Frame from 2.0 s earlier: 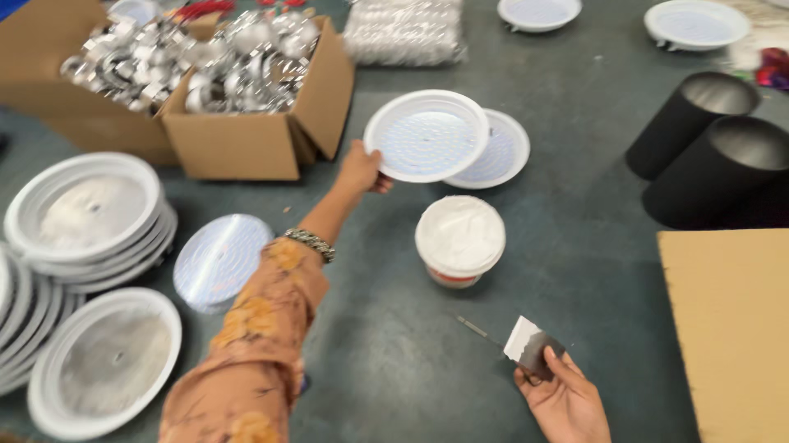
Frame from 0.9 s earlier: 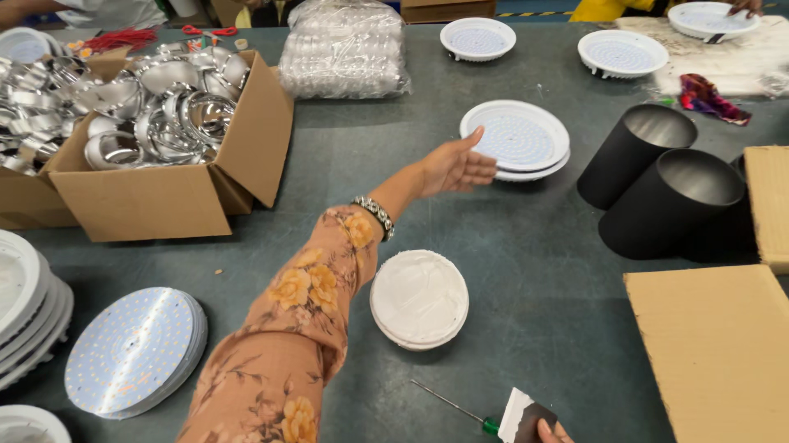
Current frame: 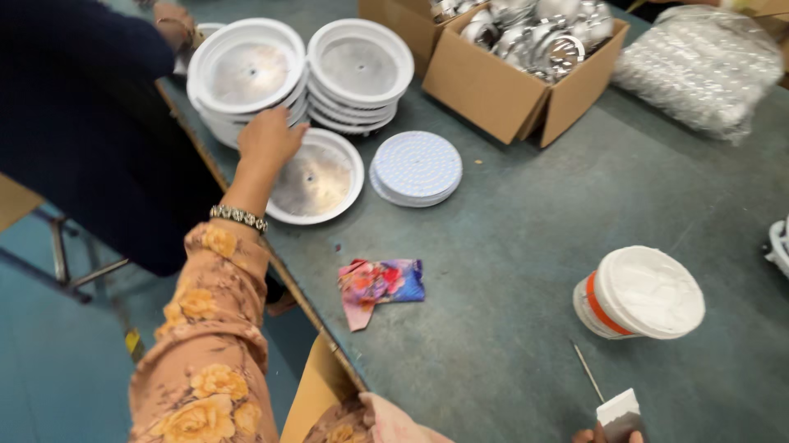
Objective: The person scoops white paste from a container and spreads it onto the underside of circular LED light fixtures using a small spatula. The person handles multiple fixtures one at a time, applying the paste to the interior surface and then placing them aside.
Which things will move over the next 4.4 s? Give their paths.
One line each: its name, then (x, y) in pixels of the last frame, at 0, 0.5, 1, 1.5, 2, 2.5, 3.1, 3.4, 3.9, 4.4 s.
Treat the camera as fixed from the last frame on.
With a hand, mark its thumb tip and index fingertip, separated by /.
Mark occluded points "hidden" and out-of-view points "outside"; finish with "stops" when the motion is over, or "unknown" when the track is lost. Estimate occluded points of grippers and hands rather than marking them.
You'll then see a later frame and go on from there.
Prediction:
white round fixture housing with metal interior: (309, 177) (341, 196) (497, 333) (505, 343) (508, 341) (507, 343) (505, 338) (497, 339) (492, 346) (493, 336)
small flat metal spatula: (621, 416) (635, 415) (689, 299) (655, 288) (744, 300) (774, 286) (662, 303) (511, 302) (534, 382) (496, 305)
left hand: (307, 127)/(286, 120) (295, 195)/(302, 188) (459, 292)/(455, 278) (468, 295)/(465, 284) (470, 293)/(466, 284) (468, 294)/(465, 285) (467, 288)/(465, 281) (462, 287)/(467, 281) (459, 293)/(460, 286) (454, 304)/(462, 285)
right hand: (616, 404)/(612, 392) (658, 437)/(658, 426) (702, 310)/(692, 295) (663, 293)/(642, 284) (750, 309)/(746, 292) outside (664, 310)/(659, 292) (529, 326)/(511, 303) (559, 410)/(539, 384) (515, 319)/(500, 298)

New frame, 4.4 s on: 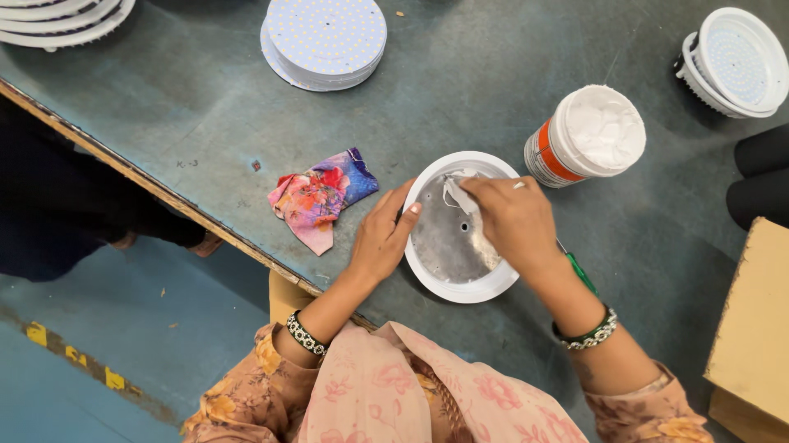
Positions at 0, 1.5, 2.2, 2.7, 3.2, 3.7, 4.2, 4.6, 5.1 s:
small flat metal spatula: (460, 193) (502, 224) (491, 239) (496, 179) (453, 182) (419, 215) (448, 266) (493, 250) (475, 199)
left hand: (415, 204)/(416, 180) (411, 201)/(414, 179) (411, 201)/(413, 181) (411, 199)/(416, 180) (408, 195)/(416, 175) (404, 195)/(414, 175) stops
right hand: (481, 202)/(463, 185) (523, 244)/(505, 228) (517, 254)/(495, 238) (502, 181)/(502, 176) (456, 186)/(459, 181) (433, 229)/(420, 219) (482, 291)/(459, 281) (524, 262)/(504, 258) (505, 207)/(477, 199)

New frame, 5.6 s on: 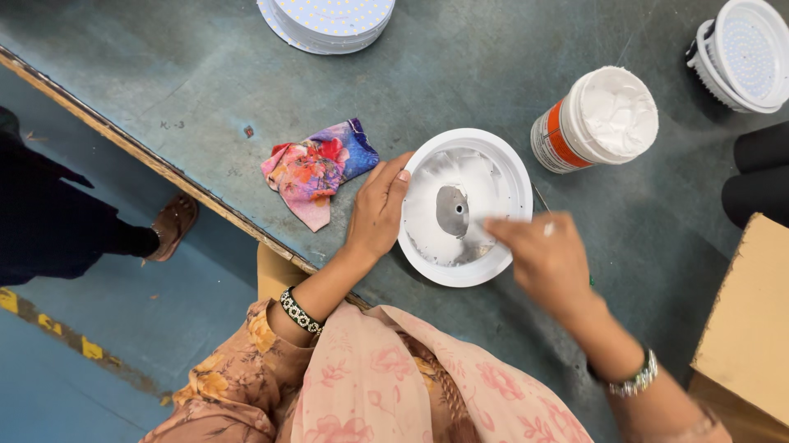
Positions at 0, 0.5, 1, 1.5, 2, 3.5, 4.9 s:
small flat metal spatula: (483, 229) (483, 238) (465, 158) (429, 248) (438, 213) (503, 201) (476, 224)
left hand: (401, 172)/(412, 155) (405, 173)/(414, 157) (400, 173)/(410, 154) (400, 173)/(411, 156) (400, 173)/(410, 154) (413, 189)/(403, 168) (417, 186)/(413, 158)
right hand: (515, 238)/(488, 224) (517, 245)/(486, 236) (476, 173)/(465, 157) (470, 265)/(434, 248) (468, 232)/(441, 212) (518, 212)/(507, 197) (509, 248)/(483, 230)

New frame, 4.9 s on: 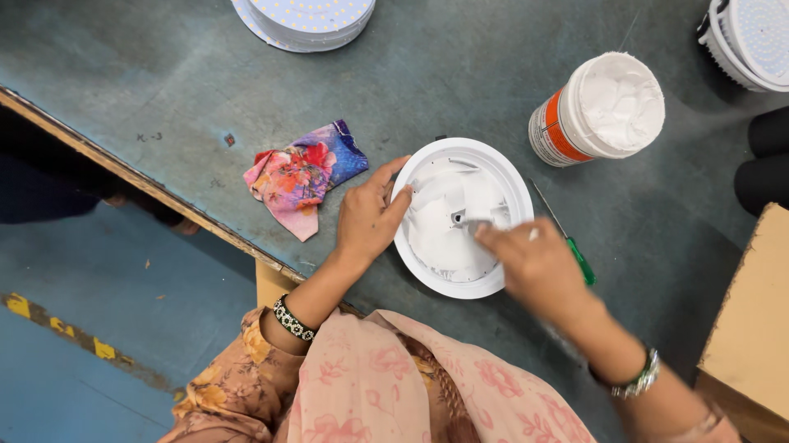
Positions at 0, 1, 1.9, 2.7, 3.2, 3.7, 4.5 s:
white round fixture housing with metal interior: (460, 218) (454, 218) (475, 229) stops
flat round LED board with silver back: (309, 11) (309, 11) (309, 11) outside outside (494, 153) (476, 193)
small flat metal spatula: (472, 225) (483, 195) (596, 225) (605, 113) (660, 99) (671, 104) (521, 146)
left hand: (409, 189)/(404, 159) (406, 186)/(402, 158) (388, 97)/(365, 54) (305, 23)/outside outside (432, 118)/(471, 124) (401, 139)/(444, 150)
right hand: (507, 249)/(480, 232) (510, 212)/(492, 197) (602, 230)/(608, 214) (630, 110)/(606, 103) (670, 103)/(661, 86) (677, 110)/(682, 95) (567, 167)/(528, 159)

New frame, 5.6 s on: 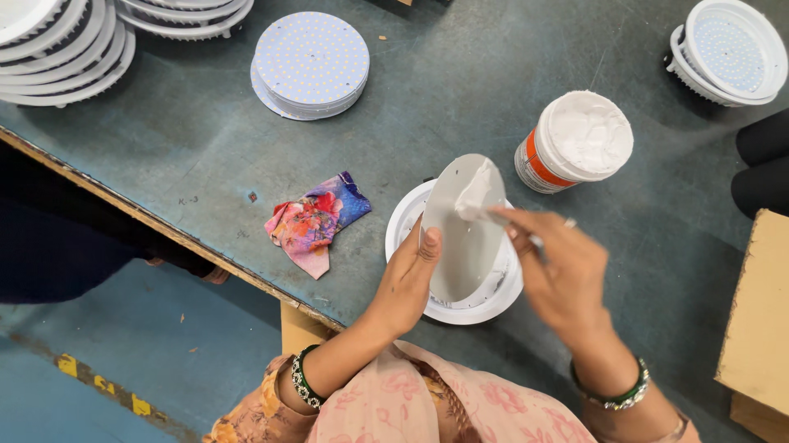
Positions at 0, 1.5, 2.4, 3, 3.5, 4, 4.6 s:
flat round LED board with silver back: (464, 228) (448, 235) (437, 227) (434, 210) (433, 222) (442, 219) (452, 214)
small flat metal spatula: (486, 215) (487, 207) (486, 240) (448, 272) (481, 214) (497, 196) (497, 199)
left hand: (432, 233)/(452, 202) (393, 207)/(430, 188) (372, 197)/(409, 181) (374, 200)/(401, 179) (376, 211)/(405, 182) (381, 208)/(413, 183) (394, 204)/(418, 177)
right hand: (505, 228)/(498, 209) (518, 219)/(499, 217) (515, 254)/(497, 247) (502, 286)/(472, 267) (503, 237)/(492, 222) (534, 212)/(509, 202) (522, 215)/(509, 202)

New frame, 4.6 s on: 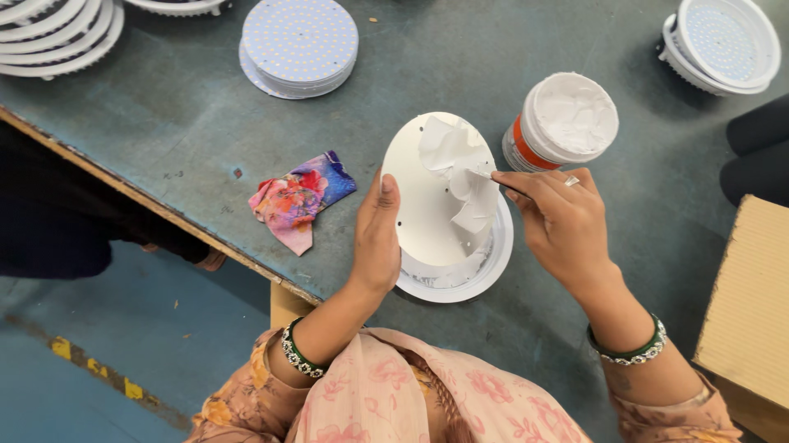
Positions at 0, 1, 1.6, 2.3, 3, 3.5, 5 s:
flat round LED board with silver back: (441, 190) (437, 192) (440, 210) (411, 191) (416, 193) (426, 188) (414, 173)
small flat metal spatula: (487, 177) (544, 199) (540, 194) (428, 249) (460, 208) (482, 209) (455, 224)
left hand: (383, 180)/(410, 155) (356, 184)/(405, 170) (365, 190)/(415, 178) (345, 178)/(393, 158) (347, 181)/(396, 164) (356, 170)/(408, 154) (355, 162)/(399, 141)
right hand: (511, 195)/(499, 180) (560, 208)/(555, 188) (549, 203)/(545, 182) (463, 279)/(436, 258) (492, 222)/(471, 208) (516, 227)/(490, 216) (492, 238)/(469, 222)

